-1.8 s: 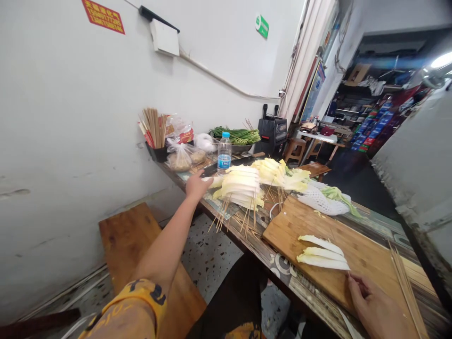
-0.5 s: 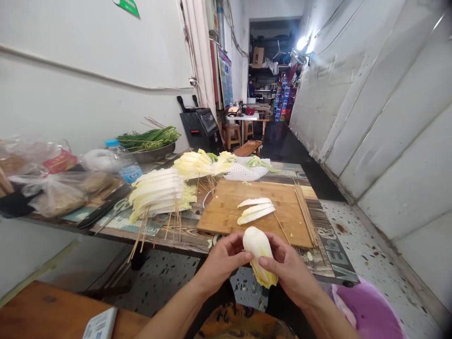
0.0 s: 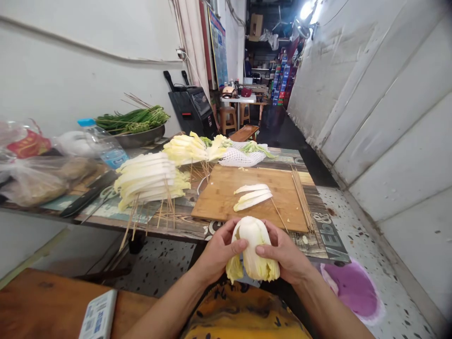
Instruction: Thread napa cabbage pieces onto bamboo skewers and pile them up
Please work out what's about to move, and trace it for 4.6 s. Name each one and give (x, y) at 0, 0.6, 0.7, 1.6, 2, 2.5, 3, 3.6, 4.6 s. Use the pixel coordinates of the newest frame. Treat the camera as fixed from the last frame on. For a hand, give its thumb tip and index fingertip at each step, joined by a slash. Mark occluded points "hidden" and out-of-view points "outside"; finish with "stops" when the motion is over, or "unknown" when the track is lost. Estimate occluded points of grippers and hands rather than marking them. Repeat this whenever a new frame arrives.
small napa cabbage head: (254, 247) (231, 218) (219, 213) (230, 196) (237, 175) (219, 175) stops
skewer with several cabbage leaves: (253, 196) (253, 196) (253, 196) (253, 196) (253, 196) (254, 196) (278, 177) (284, 250) (291, 262)
napa cabbage leaf: hidden hidden hidden hidden (204, 196) (223, 212) (233, 207) (242, 234) (238, 239)
left hand: (248, 241)/(249, 223) (229, 199)/(240, 208) (225, 195)/(238, 205) unknown
right hand: (256, 249)/(251, 226) (249, 201)/(250, 207) (251, 199)/(248, 201) (226, 201)/(227, 178) (226, 174)/(225, 174) (268, 195)/(268, 192) (297, 192)/(292, 187) (316, 259)/(305, 253) (327, 266)/(310, 253)

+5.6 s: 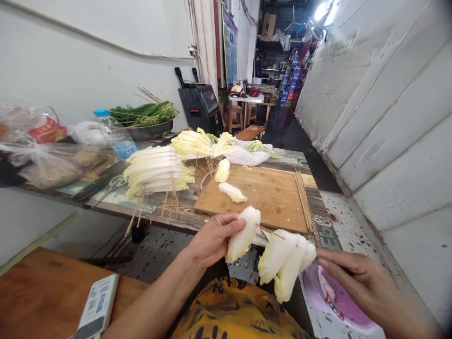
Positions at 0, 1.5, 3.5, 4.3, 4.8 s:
skewer with several cabbage leaves: (285, 261) (272, 222) (133, 148) hidden hidden
napa cabbage leaf: (243, 234) (259, 202) hidden hidden hidden
napa cabbage leaf: (232, 193) (232, 193) hidden (233, 194) (246, 197)
bamboo skewer: hidden hidden hidden (312, 178) (275, 204)
left hand: (248, 224)/(251, 223) (231, 206)/(233, 200) (230, 198)/(233, 194) (223, 192)/(220, 190) (235, 199)/(230, 190)
right hand: (318, 263)/(302, 247) (296, 227)/(287, 223) (201, 191)/(196, 184) (306, 193)/(308, 192) (286, 214)/(282, 213)

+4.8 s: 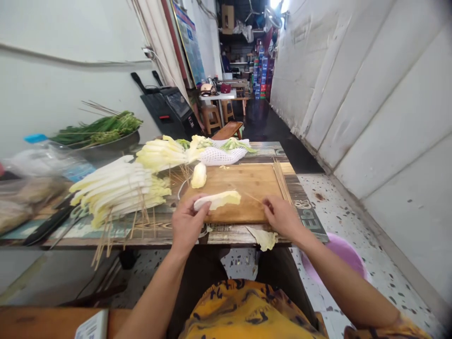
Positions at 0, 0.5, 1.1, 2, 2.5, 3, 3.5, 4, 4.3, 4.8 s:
napa cabbage leaf: (218, 200) (199, 227) (205, 236) (234, 264) (227, 264) (227, 262) (223, 260) (225, 263) (226, 264) (232, 266)
bamboo skewer: (254, 199) (234, 213) (242, 232) (255, 249) (247, 252) (242, 253) (253, 249) (256, 250) stops
left hand: (211, 203)/(206, 195) (201, 214)/(201, 211) (212, 224)/(217, 220) (243, 252)/(248, 240) (237, 254)/(236, 246) (231, 244)/(232, 246) (227, 242)/(228, 241) (228, 246)/(232, 245) (230, 249)/(232, 252) (234, 251)/(240, 254)
right hand: (266, 206)/(262, 206) (269, 230)/(255, 220) (273, 248)/(258, 236) (246, 238)/(249, 248) (266, 260)/(251, 257) (263, 269)/(242, 254) (286, 262)/(266, 252) (285, 264)/(267, 252) (283, 265)/(265, 253) (277, 263)/(259, 256)

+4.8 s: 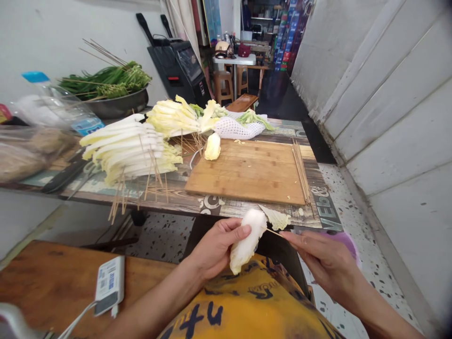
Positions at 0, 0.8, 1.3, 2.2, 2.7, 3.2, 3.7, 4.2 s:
small napa cabbage head: (213, 146) (213, 146) (213, 146) (240, 173) (243, 194) (236, 212) (225, 214) (209, 202)
napa cabbage leaf: (247, 241) (249, 242) (265, 244) (257, 195) (254, 175) stops
bamboo skewer: (273, 232) (276, 233) (269, 227) (276, 197) (279, 185) stops
bunch of loose cabbage leaves: hidden hidden hidden hidden hidden hidden (248, 223) (263, 203)
left hand: (253, 229)/(257, 232) (256, 226)/(259, 232) (271, 236)/(273, 244) (238, 172)/(241, 165) (240, 211)/(237, 180) (249, 232)/(246, 190) (240, 227)/(238, 187) (215, 209)/(227, 192)
right hand: (295, 246)/(276, 236) (290, 240)/(278, 236) (287, 239)/(275, 240) (250, 175)/(250, 164) (241, 204)/(240, 185) (241, 221)/(236, 205) (237, 215)/(233, 204) (257, 194)/(250, 183)

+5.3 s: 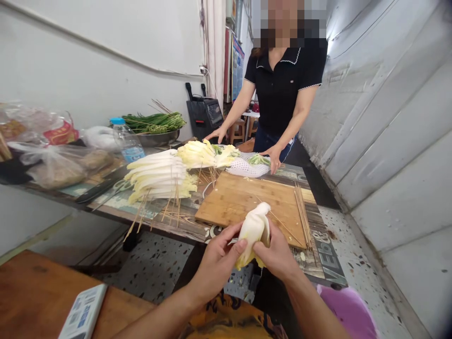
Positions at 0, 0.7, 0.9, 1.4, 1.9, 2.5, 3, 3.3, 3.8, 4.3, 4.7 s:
small napa cabbage head: (252, 237) (279, 261) (311, 272) (257, 225) (234, 238) (245, 239) (245, 257) (244, 257) (243, 254) (239, 242) (235, 233)
small napa cabbage leaf: hidden (246, 232) (232, 226) (232, 201) stops
bunch of loose cabbage leaves: (264, 237) (285, 273) (309, 287) (269, 227) (269, 241) (261, 252) (260, 262) (262, 262) (248, 236) (250, 231) (274, 240)
left hand: (247, 238)/(248, 219) (237, 236)/(249, 230) (229, 222)/(238, 232) (255, 236)/(256, 206) (236, 218)/(249, 224) (239, 231)/(246, 217) (240, 244)/(247, 230) (239, 240)/(249, 227) (238, 236)/(239, 223) unknown
right hand: (256, 244)/(250, 225) (278, 243)/(261, 246) (309, 254)/(284, 255) (259, 232)/(257, 218) (256, 225)/(256, 222) (249, 249)/(246, 233) (254, 261)/(246, 241) (255, 253)/(249, 240) (252, 239)/(248, 234) (258, 233)/(251, 229) (265, 218)/(261, 226)

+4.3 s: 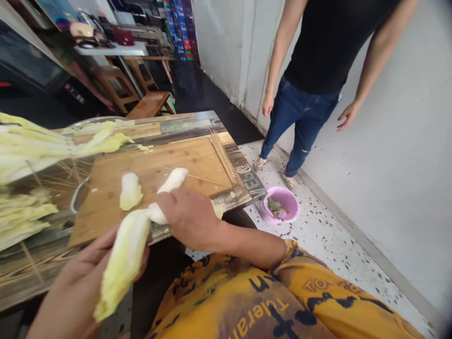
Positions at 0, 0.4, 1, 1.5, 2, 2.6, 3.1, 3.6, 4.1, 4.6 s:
small napa cabbage head: (123, 246) (104, 242) (71, 220) (37, 193) stops
bunch of loose cabbage leaves: (159, 214) (181, 208) (178, 216) (172, 201) (168, 207) (174, 208) (171, 211) (149, 230) (141, 228) (153, 209)
right hand: (170, 209)/(161, 210) (153, 192)/(161, 203) (162, 189)/(158, 203) (153, 194)/(163, 180) (155, 205)/(159, 194) (165, 210)/(162, 201) (176, 207)/(165, 202) (153, 224)/(158, 228) (145, 220)/(151, 222) (137, 218)/(151, 206)

